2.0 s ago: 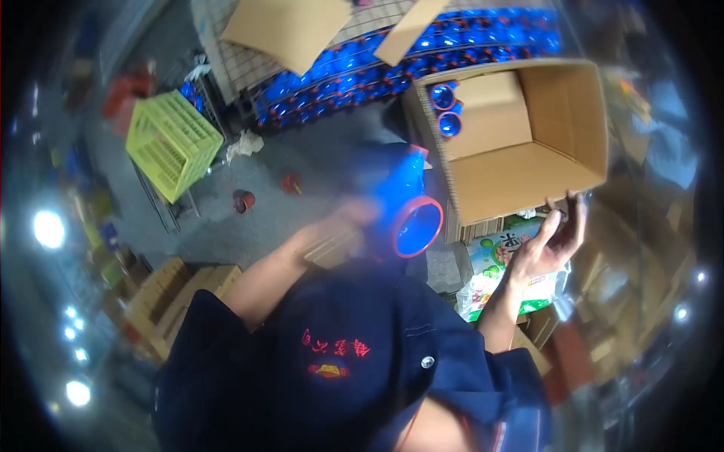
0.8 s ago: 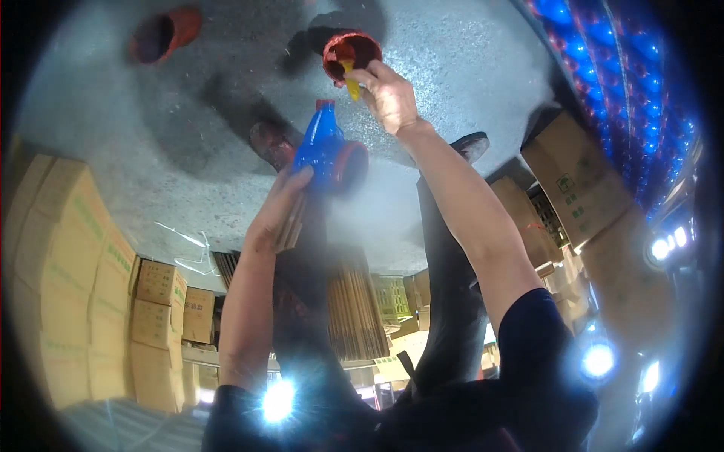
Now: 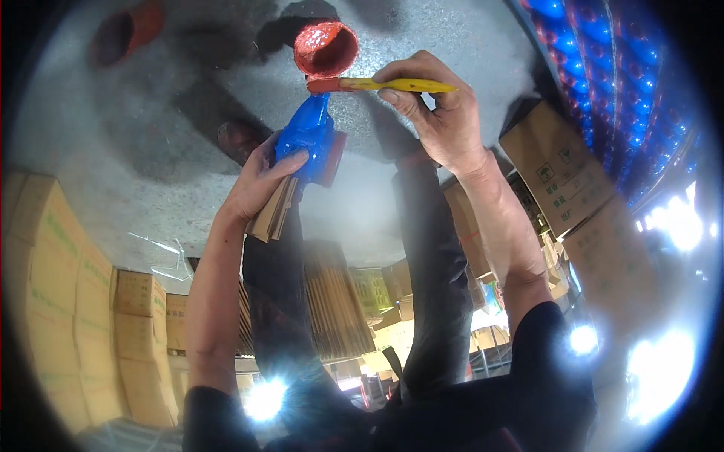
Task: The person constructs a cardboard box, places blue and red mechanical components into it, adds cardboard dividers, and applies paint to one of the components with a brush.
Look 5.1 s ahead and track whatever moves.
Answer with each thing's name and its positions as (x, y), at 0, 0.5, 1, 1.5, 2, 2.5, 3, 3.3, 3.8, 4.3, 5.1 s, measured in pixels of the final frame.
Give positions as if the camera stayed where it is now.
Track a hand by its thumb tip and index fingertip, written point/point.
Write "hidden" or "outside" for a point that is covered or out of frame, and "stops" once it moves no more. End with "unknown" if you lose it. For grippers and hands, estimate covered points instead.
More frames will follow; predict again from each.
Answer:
blue housing with red rims: (310, 141) (304, 138) (283, 139) (388, 199) (624, 373) (632, 338) (622, 301) (614, 279) (597, 244) hidden hidden
yellow-handled paintbrush: (379, 85) (381, 65) (380, 52) (449, 106) hidden hidden hidden hidden hidden hidden hidden
stack of small cardboard pieces: (274, 209) (258, 203) (243, 210) (333, 323) (585, 438) (662, 349) (671, 119) (675, 99) hidden hidden hidden
large cardboard sheet: hidden hidden hidden hidden hidden hidden hidden hidden hidden (691, 245) (632, 316)
left hand: (306, 152)/(300, 135) (286, 139)/(296, 137) (252, 136)/(284, 133) (376, 199)/(399, 183) (621, 405)/(615, 364) (670, 325)/(668, 307) unknown
right hand: (381, 100)/(379, 72) (389, 94)/(387, 71) (380, 66)/(381, 54) (453, 281)/(465, 247) (599, 415)/(640, 394) (625, 347)/(630, 339) (571, 262)/(575, 248) (594, 261)/(592, 253) (601, 241)/(607, 228) (629, 264)/(618, 258) (619, 336)/(612, 334)

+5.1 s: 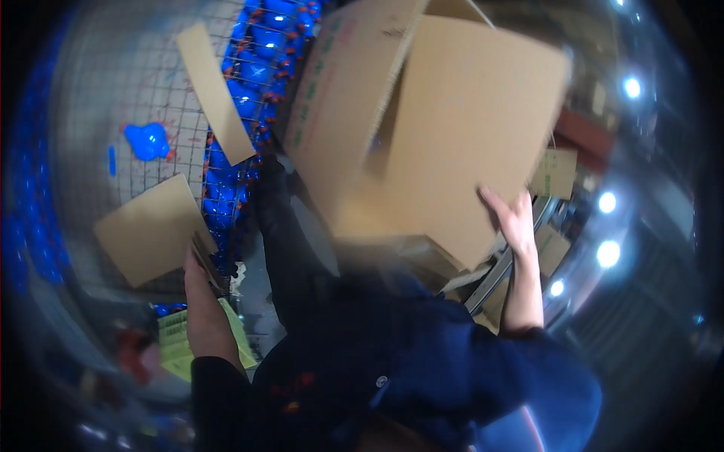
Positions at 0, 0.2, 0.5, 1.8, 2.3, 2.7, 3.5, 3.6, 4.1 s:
stack of small cardboard pieces: (207, 264) (198, 289) (181, 355) (333, 301) (278, 253) (290, 235) (358, 164) (335, 153) (298, 138)
large cardboard sheet: (469, 136) (430, 127) (379, 101) (365, 91) (365, 91) (365, 91) (365, 63) (339, 57) (295, 53)
large cardboard sheet: (154, 231) (146, 243) (135, 284) (415, 99) (395, 78) (404, 104) (410, 87) (410, 87) (401, 82)
left hand: (187, 238)/(195, 240) (181, 262)/(187, 266) (154, 330)/(158, 325) (341, 316)/(324, 278) (285, 249)/(281, 213) (290, 219)/(293, 192) (376, 160)/(362, 151) (354, 153)/(341, 148) (319, 142)/(314, 138)
right hand: (484, 189)/(485, 184) (439, 160)/(443, 165) (371, 126)/(375, 133) (418, 147)/(418, 153) (399, 135)/(398, 135) (411, 149)/(413, 145) (414, 158)/(413, 158) (414, 159)/(413, 160) (408, 158)/(410, 157)

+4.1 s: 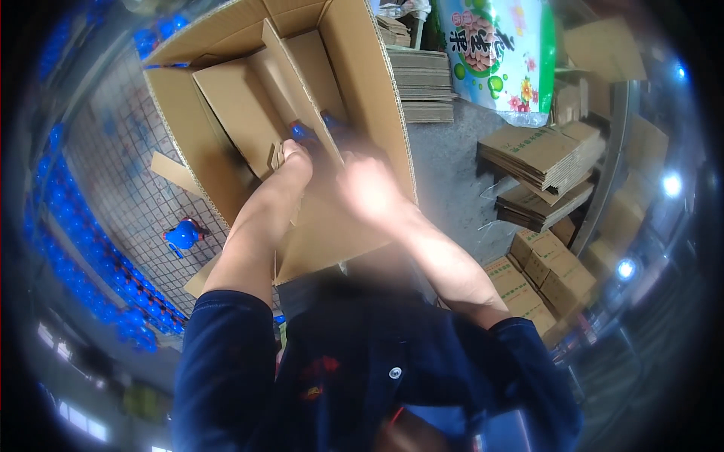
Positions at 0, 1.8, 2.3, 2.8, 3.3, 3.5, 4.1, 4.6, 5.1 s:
stack of small cardboard pieces: (283, 175) (195, 272) (202, 259) (198, 266) (197, 234) (210, 254) (220, 275) (268, 359) (203, 283)
large cardboard sheet: (238, 113) (197, 153) stops
large cardboard sheet: (301, 96) (284, 94) stops
blue housing with red rims: (184, 235) (184, 235) (184, 235) (184, 235) (184, 235) (184, 235) (186, 255) (229, 333) (268, 115)
small cardboard piece: hidden hidden (283, 151) (292, 110) hidden hidden hidden hidden hidden
small cardboard piece: hidden hidden hidden hidden (241, 226) (364, 73) hidden hidden hidden
left hand: (301, 169)/(300, 163) (182, 293)/(197, 259) (195, 261)/(210, 232) (175, 275)/(191, 241) (200, 250)/(196, 220) (199, 261)/(200, 246) (199, 260)/(211, 255) (269, 334)/(287, 338) (174, 259)/(189, 242)
right hand: (343, 172)/(349, 167) (263, 138)/(263, 132) (298, 134)/(302, 129) (295, 107)/(295, 103) (263, 191)/(266, 177) (364, 85)/(374, 68) (329, 87)/(338, 59) (223, 263)/(214, 270) (259, 88)/(272, 79)

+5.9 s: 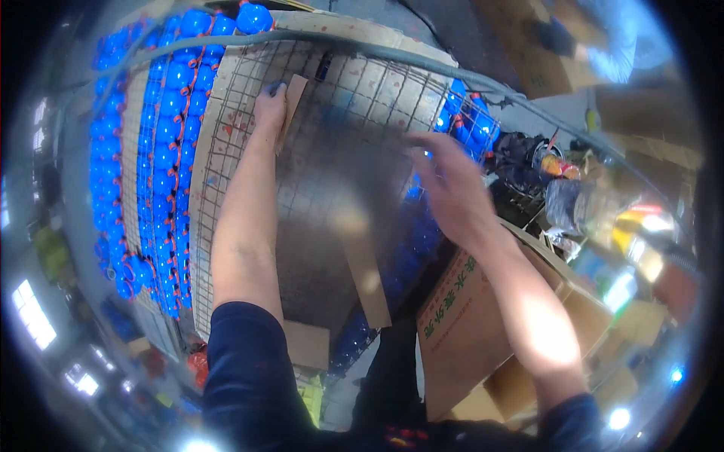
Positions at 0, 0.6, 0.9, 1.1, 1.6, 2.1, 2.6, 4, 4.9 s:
stack of small cardboard pieces: (291, 111) (287, 31) (245, 172) (263, 300) (342, 434) (403, 451) (429, 444) (399, 436) hidden
blue housing with red rims: (255, 19) (260, 18) (254, 107) (255, 225) (352, 403) outside (486, 429) hidden hidden
left hand: (290, 80)/(286, 82) (268, 21)/(261, 37) (245, 132)/(257, 140) (254, 258)/(266, 266) (333, 413)/(352, 424) (406, 435)/(408, 449) (439, 425)/(447, 420) (397, 412)/(400, 411) (382, 301)/(355, 295)
right hand: (433, 172)/(437, 149) (355, 144)/(347, 115) (360, 147)/(351, 119) (359, 141)/(353, 115) (363, 369)/(336, 378) (497, 432)/(452, 428) (504, 394)/(495, 388) (449, 255)/(459, 244) (491, 267)/(503, 250)

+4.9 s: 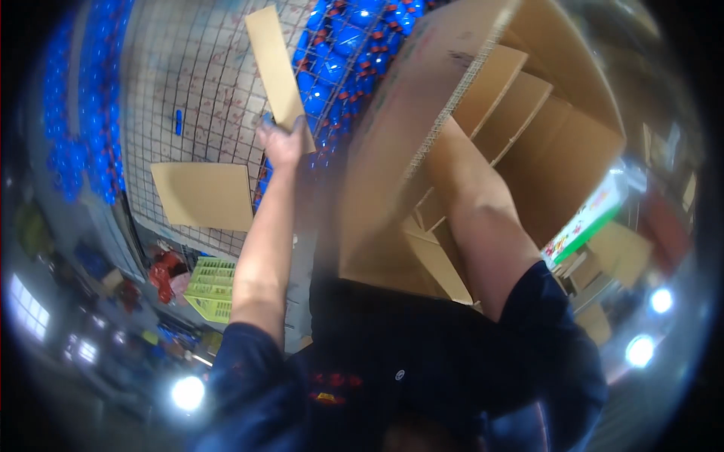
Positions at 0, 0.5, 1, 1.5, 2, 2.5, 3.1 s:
large cardboard sheet: (204, 195) (204, 195) (199, 191) (223, 227) (445, 287) (529, 232) (422, 297)
long cardboard strip: (278, 77) (225, 148) (213, 201) (297, 206) (412, 215) (511, 224) hidden
left hand: (304, 118)/(273, 113) (247, 184)/(250, 180) (247, 207)/(242, 216) (243, 252)/(252, 243) (408, 308)/(409, 301) (324, 246)/(324, 237) (279, 217)/(291, 209)
right hand: (441, 65)/(457, 51) (478, 66)/(489, 55) (230, 189)/(226, 163) (267, 218)/(282, 189) (442, 305)/(444, 293) (506, 263)/(504, 254) (290, 166)/(308, 145)

